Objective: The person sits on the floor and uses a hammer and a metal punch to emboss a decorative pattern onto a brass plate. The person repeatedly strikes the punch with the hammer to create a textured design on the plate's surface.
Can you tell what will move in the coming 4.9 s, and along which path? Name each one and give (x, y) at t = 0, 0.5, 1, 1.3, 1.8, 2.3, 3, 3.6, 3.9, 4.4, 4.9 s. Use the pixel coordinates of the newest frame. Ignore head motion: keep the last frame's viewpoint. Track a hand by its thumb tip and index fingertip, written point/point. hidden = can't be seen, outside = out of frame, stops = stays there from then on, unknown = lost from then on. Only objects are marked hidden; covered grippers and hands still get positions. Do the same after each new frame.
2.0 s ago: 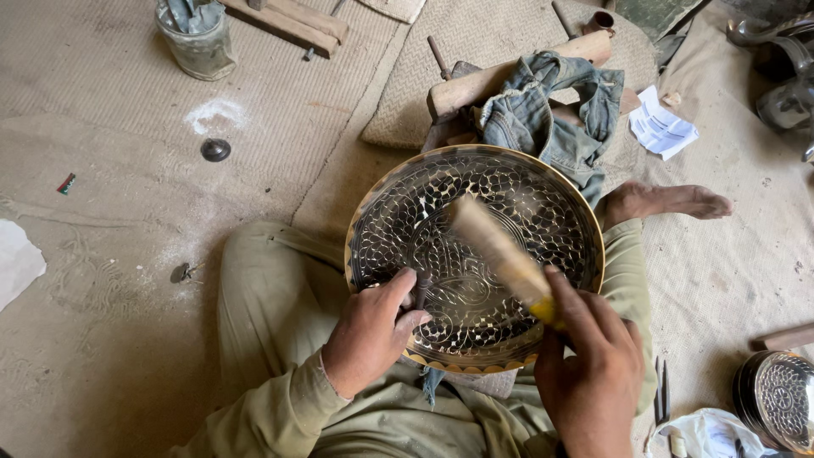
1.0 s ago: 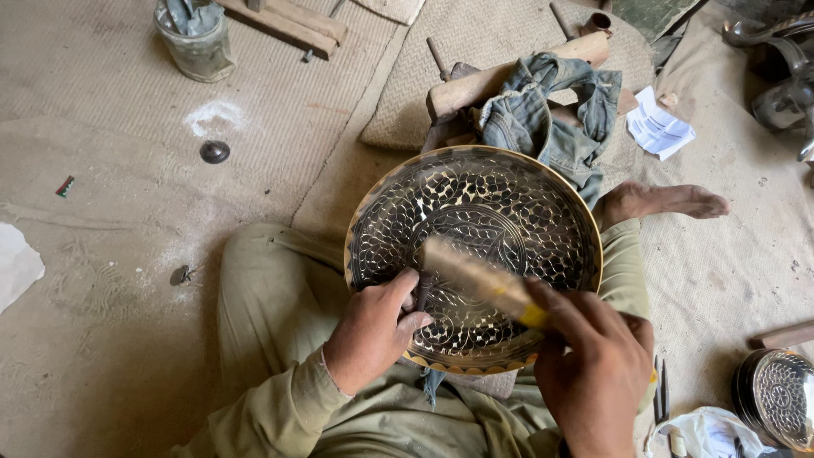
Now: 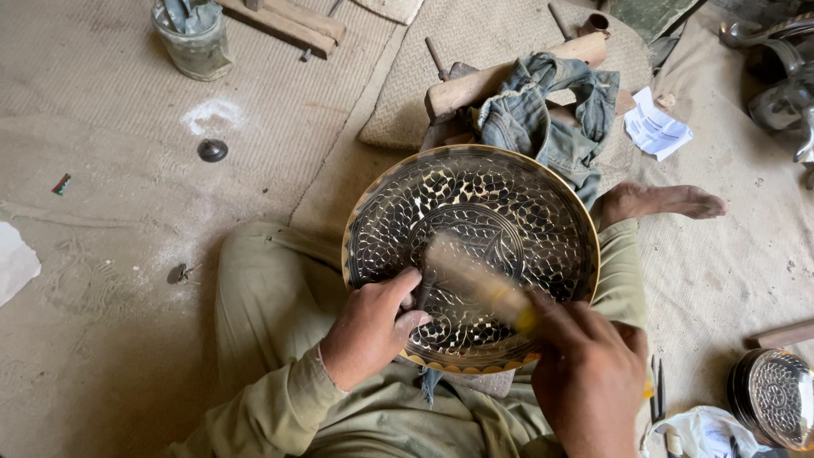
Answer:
black engraved brass plate: (471, 258) (471, 258) (471, 258) (471, 258) (471, 258) (471, 258) (471, 258) (475, 255) (474, 254) (487, 257) (487, 257)
wooden mallet stick with yellow handle: (506, 299) (503, 306) (519, 303) (513, 308) (538, 287) (545, 288) (531, 333) (589, 338) (589, 337) (583, 412) (568, 353)
small metal punch: (421, 286) (424, 288) (420, 288) (424, 290) (431, 288) (432, 288) (414, 296) (331, 229) (341, 230) (443, 286) (480, 278)
left hand: (427, 317)/(415, 297) (429, 318)/(426, 280) (429, 317)/(423, 275) (430, 317)/(422, 282) (435, 317)/(429, 278) (436, 315)/(431, 276) (429, 311)/(425, 288) (341, 237)/(343, 226) (347, 235)/(352, 225) (450, 308)/(451, 290) (474, 305)/(483, 276)
right hand: (551, 334)/(532, 289) (560, 345)/(527, 301) (572, 347)/(552, 294) (570, 344)/(546, 292) (581, 346)/(582, 286) (584, 346)/(593, 284) (572, 383)/(576, 333) (534, 346)/(546, 337) (528, 338)/(542, 332) (538, 390)/(552, 378) (521, 418)/(569, 389)

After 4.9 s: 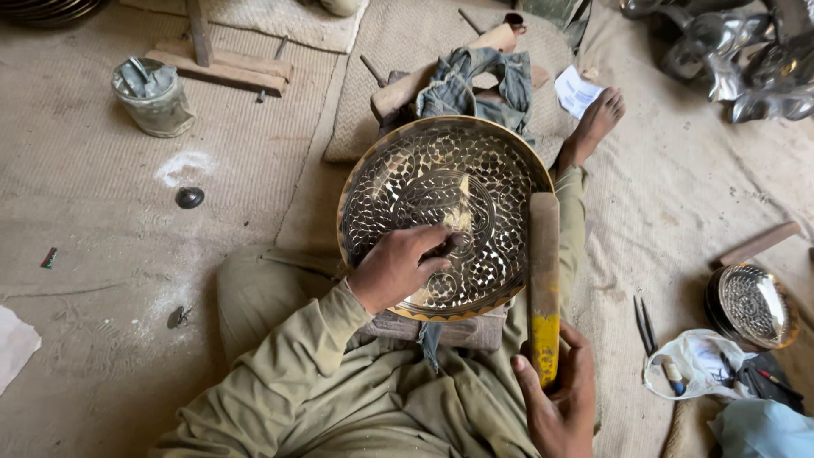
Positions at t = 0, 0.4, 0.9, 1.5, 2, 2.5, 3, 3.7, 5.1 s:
wooden mallet stick with yellow handle: (544, 290) (521, 272) (506, 268) (532, 261) (527, 271) (528, 264) (525, 260) (537, 255) (506, 268)
small metal punch: (452, 242) (457, 244) (453, 242) (462, 242) (455, 244) (454, 247) (457, 242) (455, 240) (434, 252)
left hand: (452, 266)/(453, 238) (457, 267)/(458, 242) (458, 268)/(452, 243) (460, 266)/(465, 238) (454, 270)/(460, 239) (453, 270)/(455, 242) (454, 266)/(456, 239) (455, 266)/(455, 241) (440, 278)/(437, 246)
right hand: (519, 358)/(554, 323) (532, 341)/(567, 305) (515, 333)/(542, 308) (537, 327)/(571, 306) (537, 341)/(569, 317) (545, 328)/(574, 310) (532, 330)/(563, 310) (542, 327)/(575, 314) (532, 335)/(556, 313)

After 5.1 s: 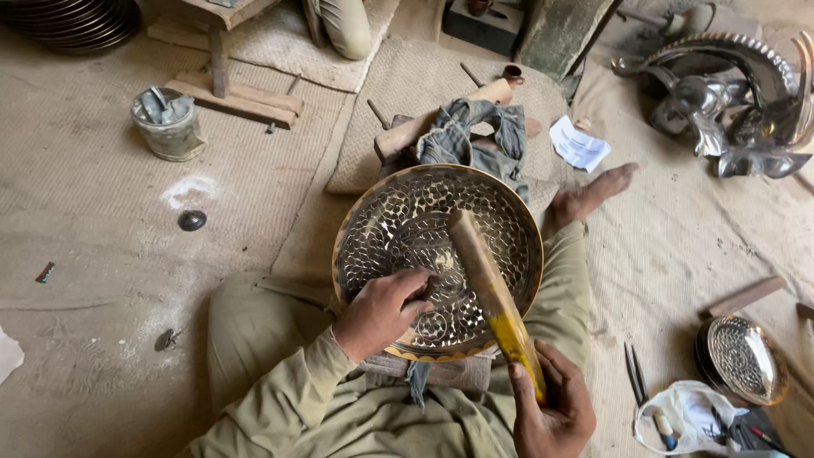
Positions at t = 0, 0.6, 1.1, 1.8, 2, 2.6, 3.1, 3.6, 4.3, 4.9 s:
wooden mallet stick with yellow handle: (496, 303) (491, 293) (478, 298) (478, 298) (499, 291) (494, 298) (490, 297) (480, 299) (490, 297) (503, 287)
right hand: (518, 371)/(543, 350) (514, 355)/(535, 334) (501, 362)/(513, 343) (502, 364)/(517, 347) (520, 357)/(540, 340) (514, 357)/(532, 344) (503, 358)/(521, 342) (500, 359)/(515, 342) (510, 355)/(529, 342) (517, 352)/(535, 340)

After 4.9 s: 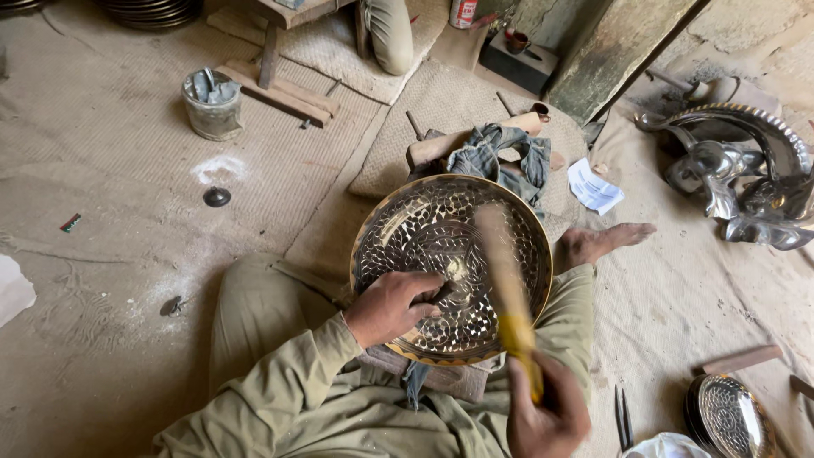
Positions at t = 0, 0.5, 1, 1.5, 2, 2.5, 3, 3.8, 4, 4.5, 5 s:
wooden mallet stick with yellow handle: (510, 299) (493, 305) (487, 311) (486, 316) (504, 322) (487, 317) (494, 312) (493, 314) (504, 307) (486, 306) (482, 310)
right hand: (517, 363)/(535, 353) (507, 371)/(522, 359) (502, 371)/(518, 361) (510, 377)/(529, 366) (518, 386)/(539, 371) (502, 378)/(516, 364) (510, 371)/(526, 359) (514, 377)/(532, 361) (525, 373)/(540, 358) (503, 371)/(515, 355) (499, 370)/(513, 358)

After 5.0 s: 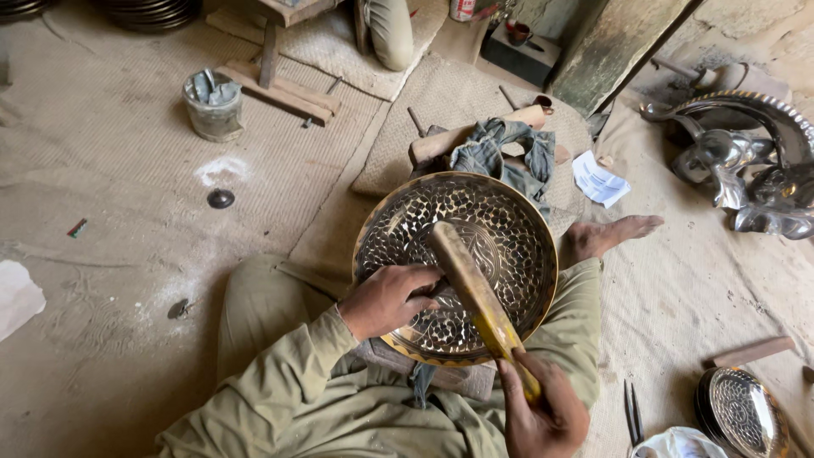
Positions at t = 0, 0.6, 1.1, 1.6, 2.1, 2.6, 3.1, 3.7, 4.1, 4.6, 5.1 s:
wooden mallet stick with yellow handle: (486, 308) (486, 307) (496, 308) (499, 310) (491, 298) (481, 312) (495, 303) (494, 299) (493, 299) (480, 310) (503, 300)
left hand: (439, 309)/(445, 283) (438, 307)/(437, 285) (439, 309)/(444, 287) (441, 315)/(438, 296) (438, 316)/(431, 297) (439, 317)/(437, 295) (440, 321)/(441, 296) (441, 319)/(441, 291) (438, 318)/(441, 293) (438, 320)/(433, 300) (439, 319)/(439, 290)
right hand: (504, 368)/(517, 355) (505, 366)/(520, 354) (509, 367)/(526, 356) (517, 378)/(529, 367) (516, 363)/(526, 348) (506, 363)/(520, 348) (522, 356)/(535, 345) (521, 355)/(536, 343) (520, 356)/(534, 344) (506, 360)/(516, 348) (533, 354)/(544, 344)

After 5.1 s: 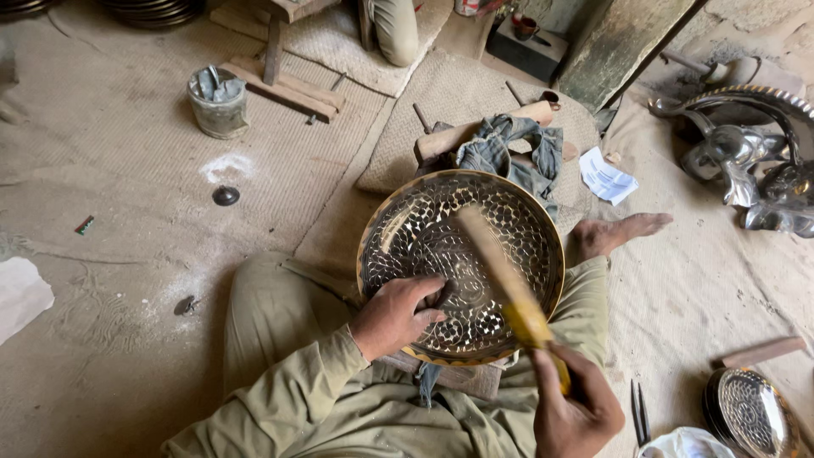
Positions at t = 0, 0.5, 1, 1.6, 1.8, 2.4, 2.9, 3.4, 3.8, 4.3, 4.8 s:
wooden mallet stick with yellow handle: (515, 295) (515, 296) (506, 304) (507, 305) (501, 308) (518, 301) (516, 298) (497, 314) (518, 302) (501, 320) (508, 327)
small metal punch: (444, 291) (443, 292) (444, 296) (447, 294) (446, 293) (440, 293) (435, 293) (434, 296) (433, 295) (429, 299) (429, 303)
right hand: (545, 351)/(557, 341) (547, 352)/(558, 345) (536, 359)/(548, 350) (535, 367)/(551, 351) (527, 364)/(536, 350) (552, 356)/(561, 346) (542, 355)/(550, 347) (529, 365)/(538, 357) (549, 364)/(552, 353) (537, 371)/(541, 364) (541, 371)/(548, 363)

